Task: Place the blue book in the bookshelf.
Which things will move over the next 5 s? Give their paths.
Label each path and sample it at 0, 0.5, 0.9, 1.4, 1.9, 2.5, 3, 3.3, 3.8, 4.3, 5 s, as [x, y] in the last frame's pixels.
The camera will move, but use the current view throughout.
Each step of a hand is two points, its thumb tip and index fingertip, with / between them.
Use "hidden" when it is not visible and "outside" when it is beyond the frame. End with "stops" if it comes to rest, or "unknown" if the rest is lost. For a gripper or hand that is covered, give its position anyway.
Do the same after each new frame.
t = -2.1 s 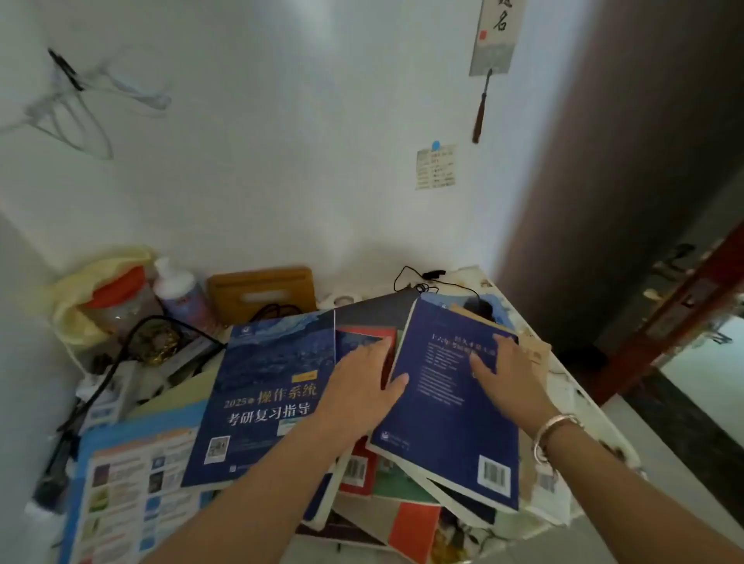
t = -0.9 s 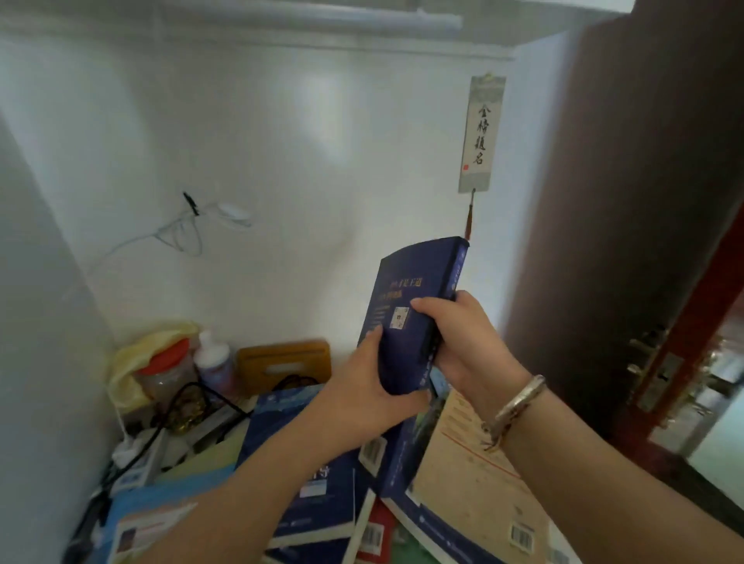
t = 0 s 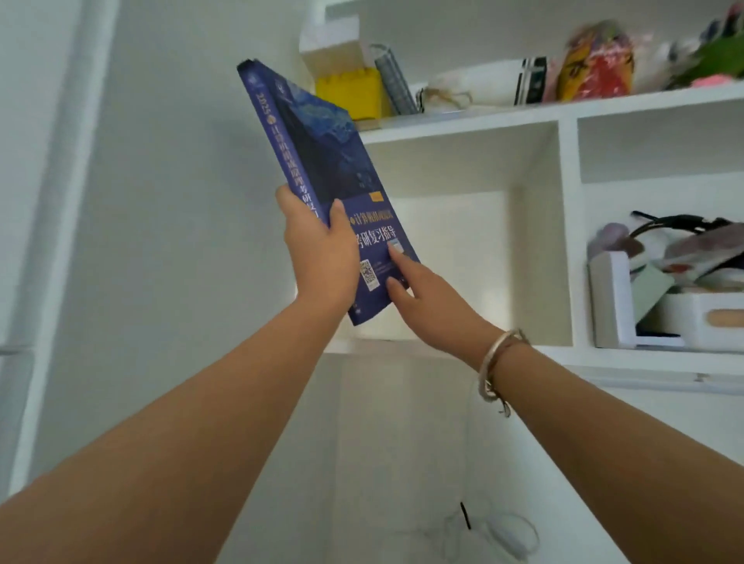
blue computer organization book: [339, 195] [357, 270] [364, 277] [335, 241] stops
blue operating systems book: outside outside outside outside outside outside outside [346, 466] [394, 246] [372, 257] [348, 236]
left hand: [331, 195]/[311, 183] [370, 262]/[337, 231] [378, 319]/[358, 284] outside outside outside outside [319, 477]/[304, 447] [390, 268]/[374, 262] [400, 286]/[363, 258] [406, 378]/[380, 329]
right hand: [386, 274]/[387, 241] [390, 317]/[384, 317] [421, 326]/[410, 314] outside outside outside outside [430, 480]/[446, 436] [438, 311]/[439, 292] [423, 326]/[423, 324] [473, 352]/[456, 337]

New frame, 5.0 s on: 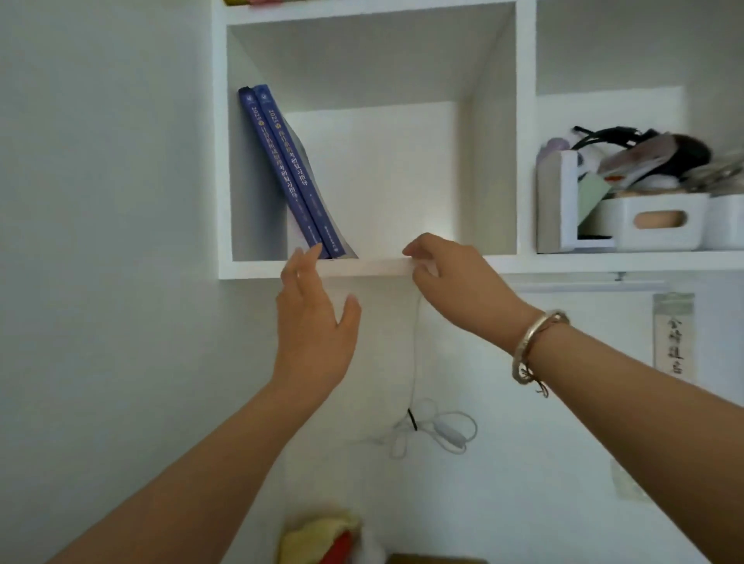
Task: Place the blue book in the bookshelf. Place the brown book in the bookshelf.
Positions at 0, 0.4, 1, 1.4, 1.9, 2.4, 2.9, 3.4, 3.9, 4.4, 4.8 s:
blue data structures book: outside outside outside outside outside [129, 464] [317, 80] [309, 154] [307, 163] [296, 164] [296, 164]
left hand: [352, 293]/[321, 242] [403, 563]/[384, 501] outside outside outside [259, 372]/[212, 375] [316, 127]/[296, 137] [343, 189]/[293, 159] [331, 207]/[282, 164] [375, 363]/[358, 309] outside/[448, 559]
right hand: [421, 260]/[404, 247] [524, 554]/[501, 527] outside outside outside [414, 340]/[469, 287] [367, 223]/[370, 162] [344, 241]/[339, 227] [352, 247]/[339, 224] [448, 345]/[419, 324] outside

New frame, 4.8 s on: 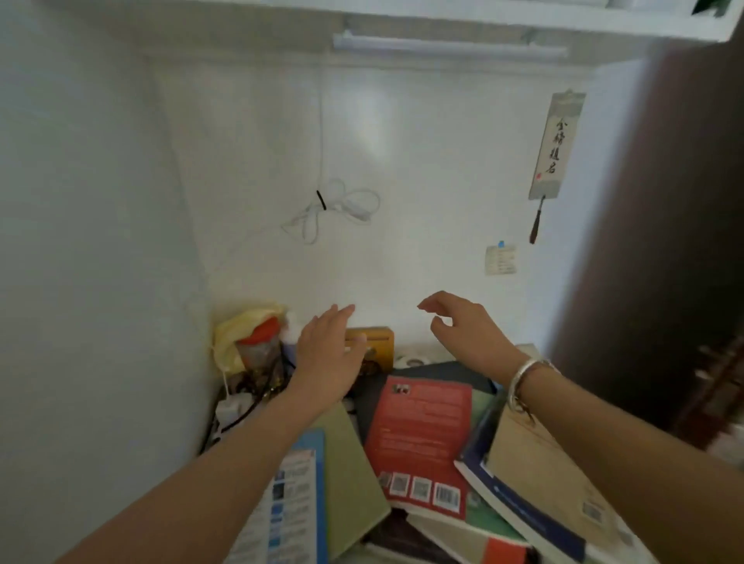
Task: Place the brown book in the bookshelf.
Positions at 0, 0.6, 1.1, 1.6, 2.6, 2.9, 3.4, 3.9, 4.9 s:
blue book with green floral picture: [494, 483] [494, 483] [516, 471] [524, 441] outside outside outside outside hidden
light brown book with red panels: [546, 477] [546, 477] [557, 444] [564, 437] hidden hidden hidden hidden [564, 448]
left hand: [360, 330]/[352, 300] [435, 439]/[426, 421] [483, 449]/[476, 457] [501, 404]/[493, 416] outside outside outside outside [453, 368]/[466, 370]
right hand: [436, 318]/[417, 308] [484, 412]/[477, 411] [499, 414]/[518, 388] [511, 403]/[530, 374] outside outside outside outside [546, 377]/[531, 379]

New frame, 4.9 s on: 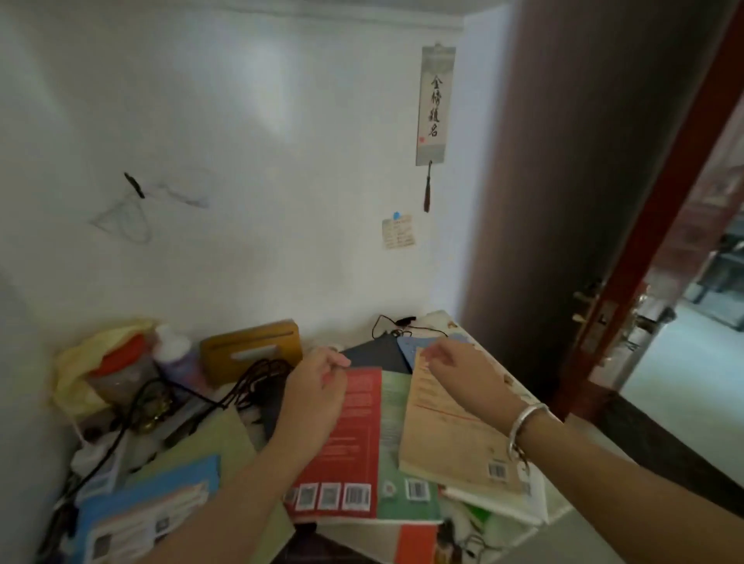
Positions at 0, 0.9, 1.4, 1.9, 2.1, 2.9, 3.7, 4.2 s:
light brown book with red panels: [456, 424] [459, 399] [424, 356] [424, 265] [374, 156] hidden outside outside
left hand: [337, 364]/[351, 364] [448, 391]/[434, 375] [429, 367]/[425, 361] [400, 285]/[416, 258] [317, 199]/[341, 149] unknown
right hand: [435, 354]/[422, 357] [492, 391]/[489, 394] [460, 329]/[440, 353] [405, 338]/[402, 329] [357, 272]/[351, 244] unknown

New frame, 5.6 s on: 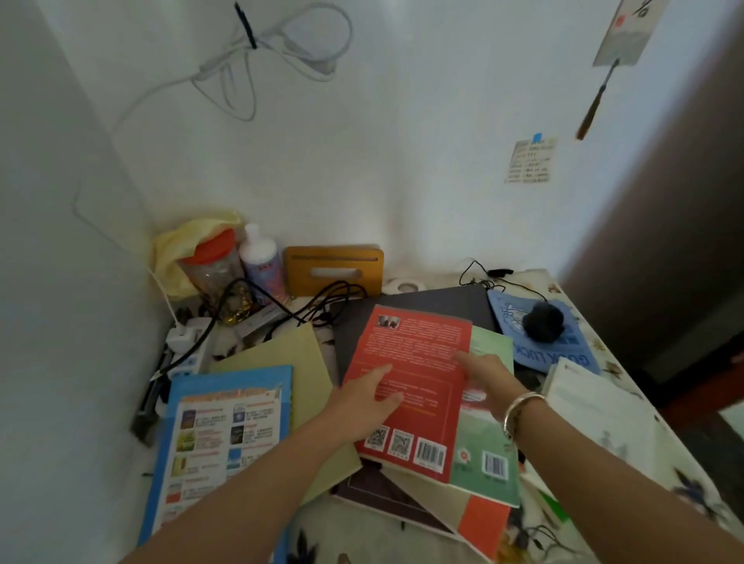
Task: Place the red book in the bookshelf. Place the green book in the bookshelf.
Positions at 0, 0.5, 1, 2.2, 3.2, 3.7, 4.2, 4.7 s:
red book: [407, 390] [381, 383] [332, 347] hidden hidden hidden hidden hidden
light green book: [482, 430] [482, 430] [482, 430] [482, 430] [482, 430] [482, 430] [466, 409] [454, 399]
left hand: [404, 390]/[392, 360] [429, 383]/[413, 357] [320, 302]/[329, 288] unknown
right hand: [446, 360]/[451, 369] [399, 326]/[409, 355] [384, 312]/[390, 315] unknown

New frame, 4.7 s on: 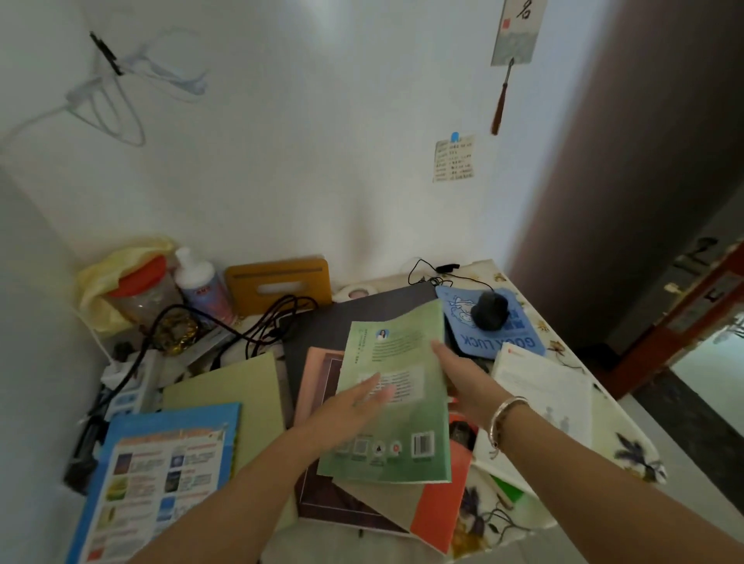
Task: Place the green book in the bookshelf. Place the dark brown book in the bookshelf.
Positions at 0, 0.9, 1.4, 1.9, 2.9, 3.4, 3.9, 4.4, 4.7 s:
light green book: [389, 398] [67, 214] hidden hidden hidden hidden hidden hidden hidden
dark brown book: [325, 471] [325, 471] [325, 471] [325, 471] [325, 471] [325, 471] [342, 440] [343, 412] [307, 344]
beige and orange book: [421, 500] [421, 500] [421, 500] [421, 500] [421, 500] [421, 500] [402, 437] [405, 450] [399, 461]
left hand: [398, 381]/[387, 367] outside/[26, 166] unknown
right hand: [428, 341]/[413, 366] [248, 252]/[247, 243] unknown

